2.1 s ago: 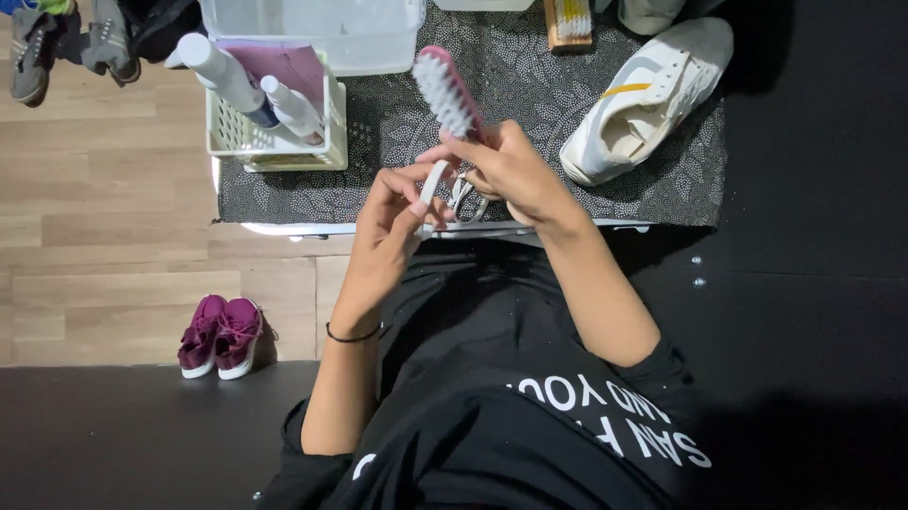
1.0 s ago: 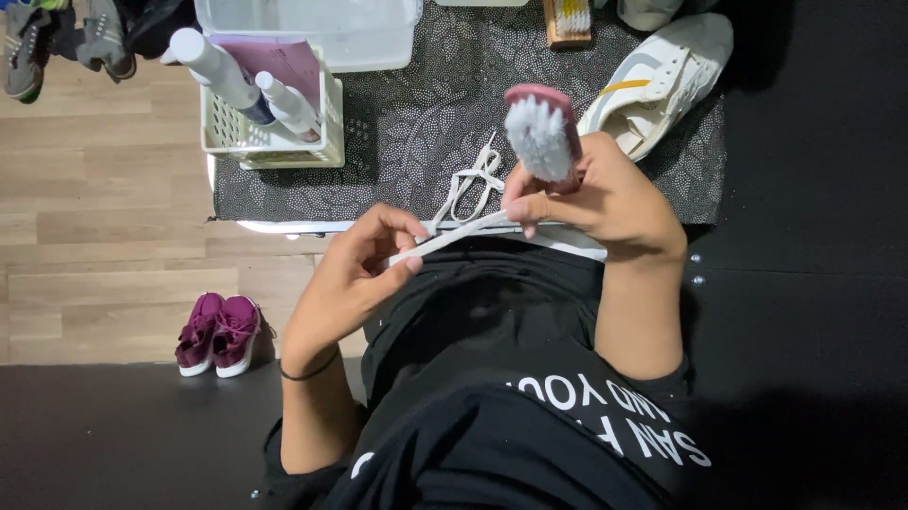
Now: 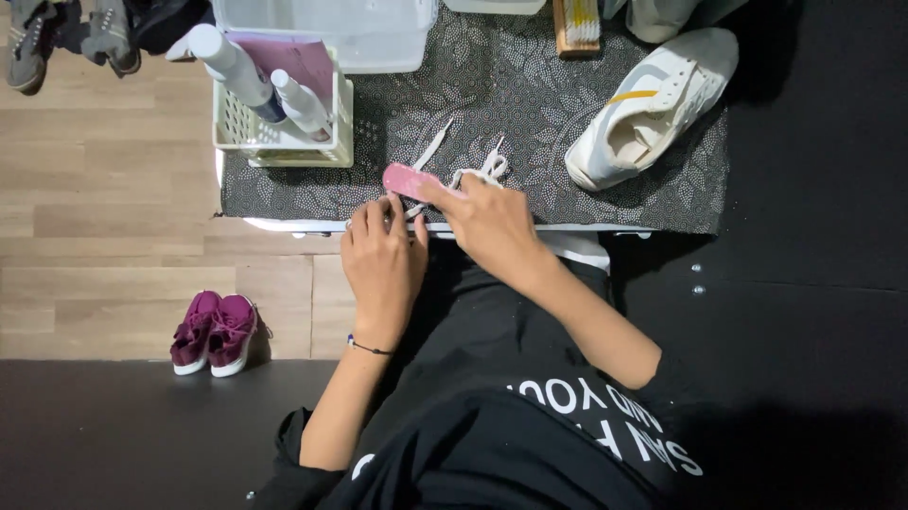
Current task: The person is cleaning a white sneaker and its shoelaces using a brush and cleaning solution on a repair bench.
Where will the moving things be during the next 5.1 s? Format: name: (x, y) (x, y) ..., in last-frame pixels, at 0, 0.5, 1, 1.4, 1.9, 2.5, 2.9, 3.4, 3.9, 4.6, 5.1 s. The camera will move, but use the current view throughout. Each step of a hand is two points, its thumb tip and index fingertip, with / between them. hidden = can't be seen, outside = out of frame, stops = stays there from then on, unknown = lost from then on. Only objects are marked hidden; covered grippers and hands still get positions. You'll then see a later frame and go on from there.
pink scrub brush with white bristles: (421, 187) (469, 143) (431, 181) (459, 147) (425, 178) (465, 128) (454, 136) (420, 189) (466, 138) (499, 116) (587, 149)
white shoelace: (457, 176) (455, 188) (461, 178) (453, 185) (464, 173) (451, 180) (450, 187) (466, 175) (456, 183) (465, 179) (479, 185)
left hand: (416, 217)/(395, 199) (422, 215)/(396, 199) (419, 212)/(393, 197) (420, 214)/(393, 199) (417, 212)/(390, 202) (419, 211)/(391, 202) (419, 211)/(391, 200) (419, 211)/(394, 204) (422, 211)/(393, 200) (419, 214)/(397, 204) (462, 219)/(456, 214)
right hand: (443, 203)/(419, 188) (485, 167)/(471, 151) (449, 191)/(441, 189) (476, 169)/(463, 158) (446, 195)/(438, 197) (475, 167)/(477, 161) (477, 176)/(452, 153) (441, 209)/(430, 199) (482, 156)/(482, 156) (516, 142)/(502, 105) (551, 187)/(566, 191)

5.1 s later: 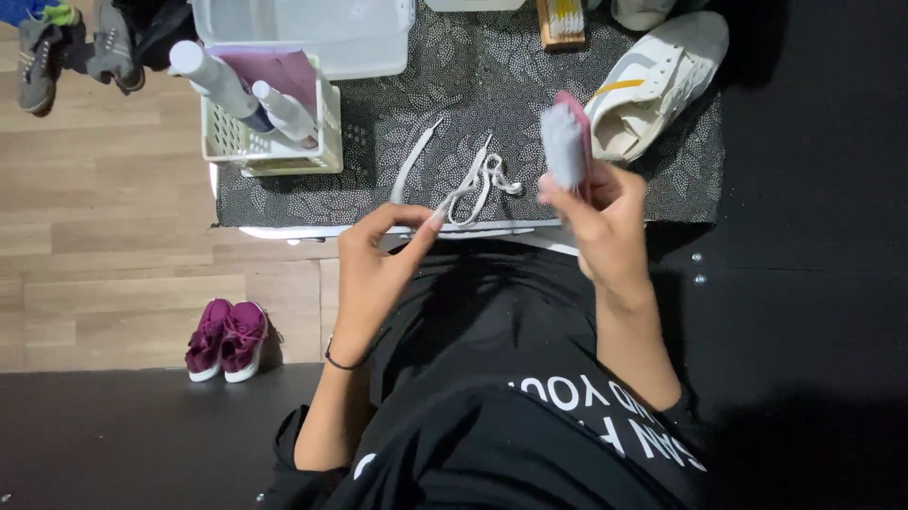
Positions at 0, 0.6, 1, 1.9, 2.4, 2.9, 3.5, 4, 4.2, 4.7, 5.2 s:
pink scrub brush with white bristles: (569, 147) (524, 168) (582, 116) (446, 69) (407, 183) (440, 133) (427, 143) (389, 184) (417, 141) (395, 201) (453, 128)
white shoelace: (463, 188) (478, 218) (491, 200) (438, 121) (447, 106) (449, 96) (446, 101) (445, 99) (448, 102) (447, 106) (453, 95)
left hand: (448, 223)/(442, 218) (435, 231)/(436, 247) (390, 251)/(386, 263) (376, 198)/(370, 206) (370, 201)/(363, 209) (373, 205)/(366, 212) stops
right hand: (535, 186)/(551, 189) (507, 204)/(526, 217) (565, 154)/(575, 174) (438, 116)/(478, 51) (426, 193)/(420, 187) (450, 145)/(452, 146) (440, 153)/(453, 165) (409, 199)/(400, 192) (436, 162)/(424, 155) (423, 223)/(405, 213) (474, 154)/(453, 141)

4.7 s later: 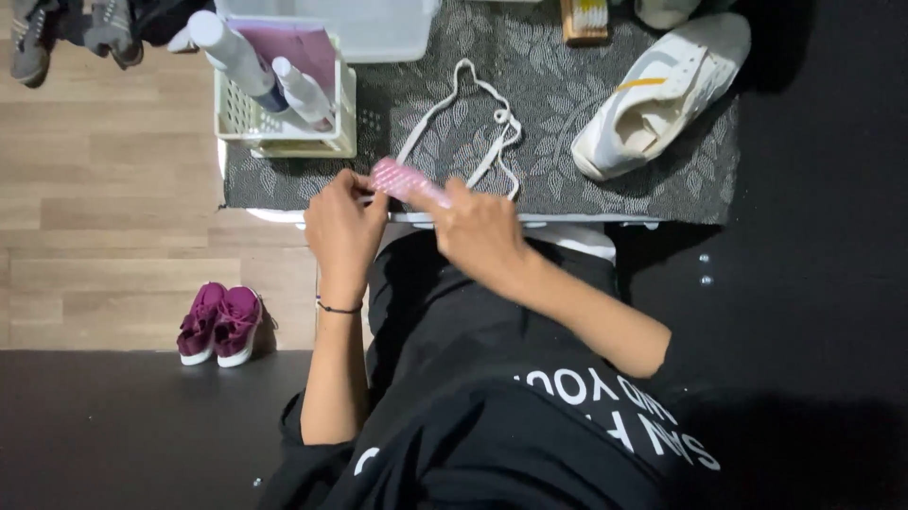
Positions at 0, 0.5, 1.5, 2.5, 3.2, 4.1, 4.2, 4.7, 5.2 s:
pink scrub brush with white bristles: (409, 186) (471, 113) (533, 149) (725, 130) (566, 80) (445, 136) (426, 184) (458, 130) (426, 179)
white shoelace: (465, 91) (472, 79) (475, 159) (527, 182) (500, 173) (463, 92) stops
left hand: (384, 189)/(373, 194) (386, 191)/(378, 196) (419, 238)/(416, 241) (461, 236)/(465, 230) (430, 228)/(440, 261) (396, 198)/(408, 225) stops
right hand: (436, 210)/(418, 199) (490, 142)/(470, 128) (509, 184)/(525, 210) (586, 142)/(575, 152) (546, 112)/(555, 132) (465, 158)/(470, 159) (446, 198)/(441, 196) (479, 154)/(462, 147) (450, 195)/(446, 199)

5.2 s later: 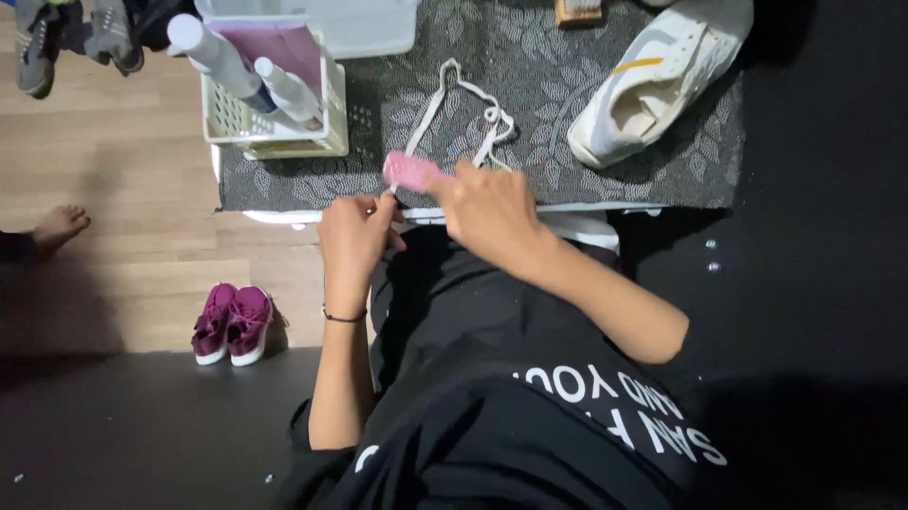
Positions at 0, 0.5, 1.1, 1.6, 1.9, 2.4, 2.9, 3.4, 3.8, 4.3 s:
pink scrub brush with white bristles: (418, 174) (451, 127) (423, 171) (465, 111) (498, 87) (539, 117) (473, 135) (480, 174) (508, 193) (530, 41)
white shoelace: (454, 88) (458, 87) (454, 84) (456, 82) (449, 112) (481, 161) (426, 190) (393, 206) (402, 212) (464, 126)
left hand: (390, 195)/(402, 223) (395, 195)/(406, 224) (391, 193)/(404, 220) (392, 197)/(404, 226) (389, 191)/(396, 227) (388, 201)/(390, 229) (315, 175)/(334, 205) (220, 169)/(237, 196) (177, 180)/(203, 206) (297, 195)/(282, 223)
right hand: (443, 190)/(440, 194) (467, 139)/(475, 157) (450, 187)/(433, 178) (487, 130)/(487, 137) (507, 115)/(514, 67) (512, 158)/(526, 208) (468, 167)/(438, 148) (464, 225)/(464, 222) (480, 231)/(480, 251) (508, 88)/(523, 116)

